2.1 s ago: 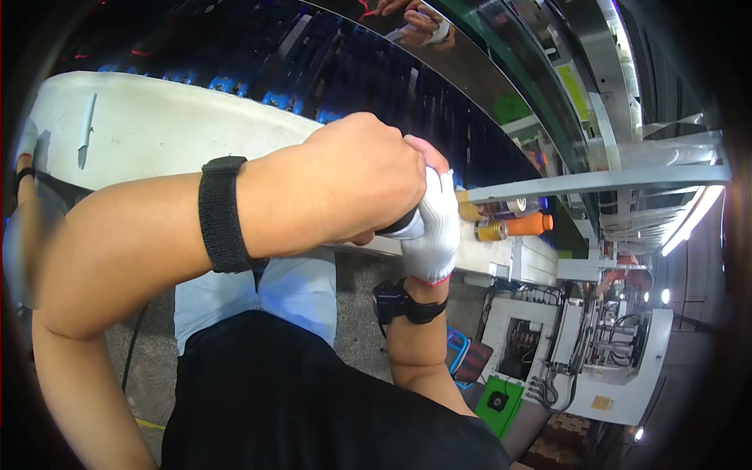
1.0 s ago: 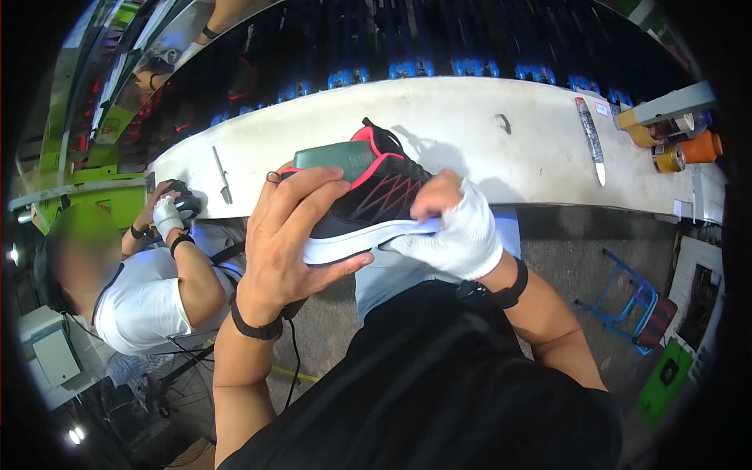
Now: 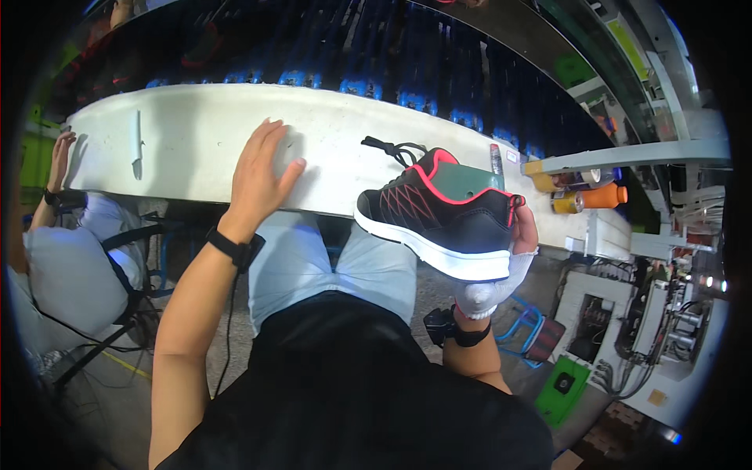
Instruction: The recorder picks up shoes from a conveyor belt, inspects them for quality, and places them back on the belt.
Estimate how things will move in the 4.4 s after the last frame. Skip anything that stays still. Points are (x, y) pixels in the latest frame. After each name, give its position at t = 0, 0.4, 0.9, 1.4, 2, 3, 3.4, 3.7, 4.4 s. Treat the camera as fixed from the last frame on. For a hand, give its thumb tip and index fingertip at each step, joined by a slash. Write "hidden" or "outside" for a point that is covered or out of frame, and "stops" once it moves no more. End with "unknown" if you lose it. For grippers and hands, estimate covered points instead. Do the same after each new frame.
black and red sneaker upper: hidden hidden hidden hidden hidden (359, 166) (389, 181) (387, 185) (383, 186)
white shoe sole: hidden hidden hidden hidden hidden hidden outside outside (399, 246)
left hand: (298, 157)/(287, 124) (298, 171)/(294, 147) (296, 171)/(292, 145) (289, 167)/(286, 147) (247, 75)/(247, 56) (368, 194)/(349, 124) (401, 217)/(423, 178) (369, 220)/(408, 192) (377, 263)/(348, 236)
right hand: (454, 296)/(517, 195) (477, 251)/(520, 182) unknown

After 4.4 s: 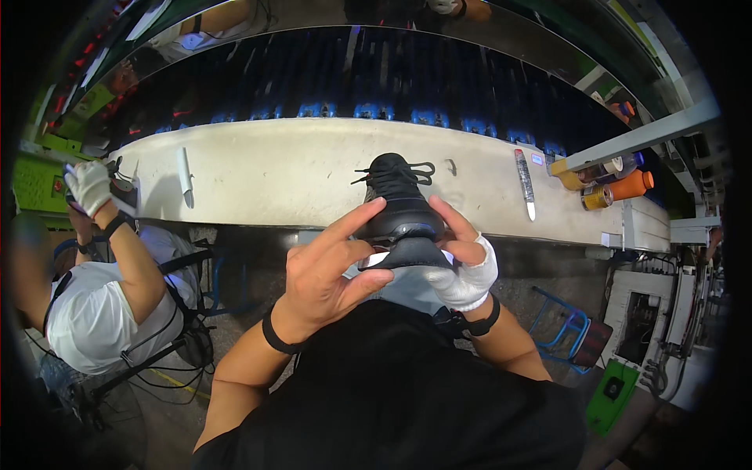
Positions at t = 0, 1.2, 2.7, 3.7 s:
black and red sneaker upper: (397, 202) (335, 207) (428, 217) (350, 195)
white shoe sole: (407, 255) (342, 243) (441, 261) (381, 202)
left hand: (395, 273)/(368, 251) (341, 275)/(313, 185) (421, 268)/(407, 251) (351, 242)/(339, 152)
right hand: (418, 275)/(427, 245) (362, 258)/(379, 238) (436, 294)/(478, 223) (407, 205)/(416, 134)

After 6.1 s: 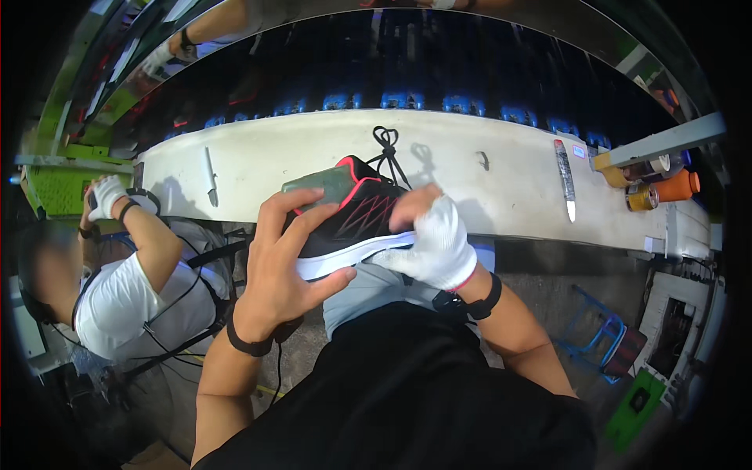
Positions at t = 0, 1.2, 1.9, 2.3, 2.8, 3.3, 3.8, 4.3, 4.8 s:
black and red sneaker upper: (350, 211) (506, 178) hidden hidden hidden hidden hidden hidden hidden
white shoe sole: (353, 254) (508, 215) hidden hidden hidden hidden hidden hidden hidden
left hand: (341, 273)/(334, 209) (354, 171)/(347, 178) (351, 173)/(343, 178) (360, 181)/(351, 184) (360, 180)/(348, 185) (346, 180)/(337, 181) (297, 75)/(313, 55) (308, 64)/(309, 37) (376, 199)/(386, 133)
right hand: (375, 260)/(389, 221) (555, 242)/(587, 153) unknown

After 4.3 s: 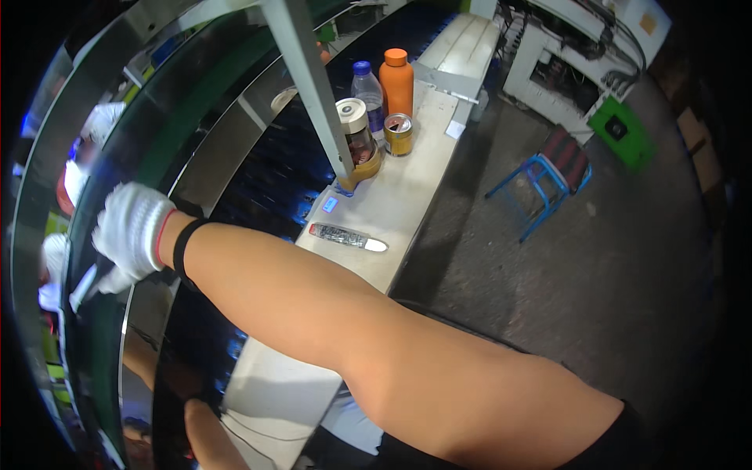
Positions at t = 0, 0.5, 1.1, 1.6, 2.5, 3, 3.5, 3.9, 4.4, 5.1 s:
white shoe sole: (85, 286) (112, 301) (131, 306) (340, 431) (314, 442) (300, 458) (306, 456) (307, 444) (322, 436) (335, 424)
black and red sneaker upper: hidden (261, 407) (286, 399) (283, 411) (296, 408) (288, 425) (295, 434) (293, 425) (303, 403) (312, 392)
left hand: (191, 360)/(170, 346) (291, 411)/(247, 385) (318, 397)/(279, 400) (318, 433)/(301, 437) (331, 442)/(312, 454) (322, 457)/(270, 440) outside/(274, 453) (317, 449)/(271, 440) (353, 402)/(313, 421) (351, 403)/(322, 407)
right hand: (113, 294)/(121, 240) (143, 297)/(123, 260) (186, 268)/(164, 262) (368, 411)/(349, 385) (339, 420)/(337, 399) (338, 421)/(327, 406) (336, 412)/(327, 395) (332, 422)/(320, 409) (361, 443)/(300, 414) (352, 426)/(320, 402)

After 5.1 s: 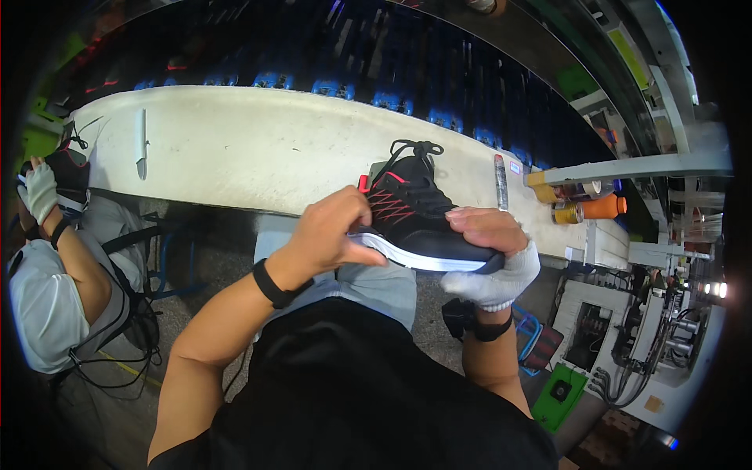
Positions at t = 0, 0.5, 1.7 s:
white shoe sole: (421, 258) (395, 196) (496, 185)
black and red sneaker upper: (417, 211) (341, 179) (465, 182)
left hand: (379, 253)/(362, 223) (326, 224)/(345, 129) (429, 206)/(450, 148)
right hand: (428, 278)/(468, 237) (416, 174)/(409, 143) (527, 178)/(484, 110)

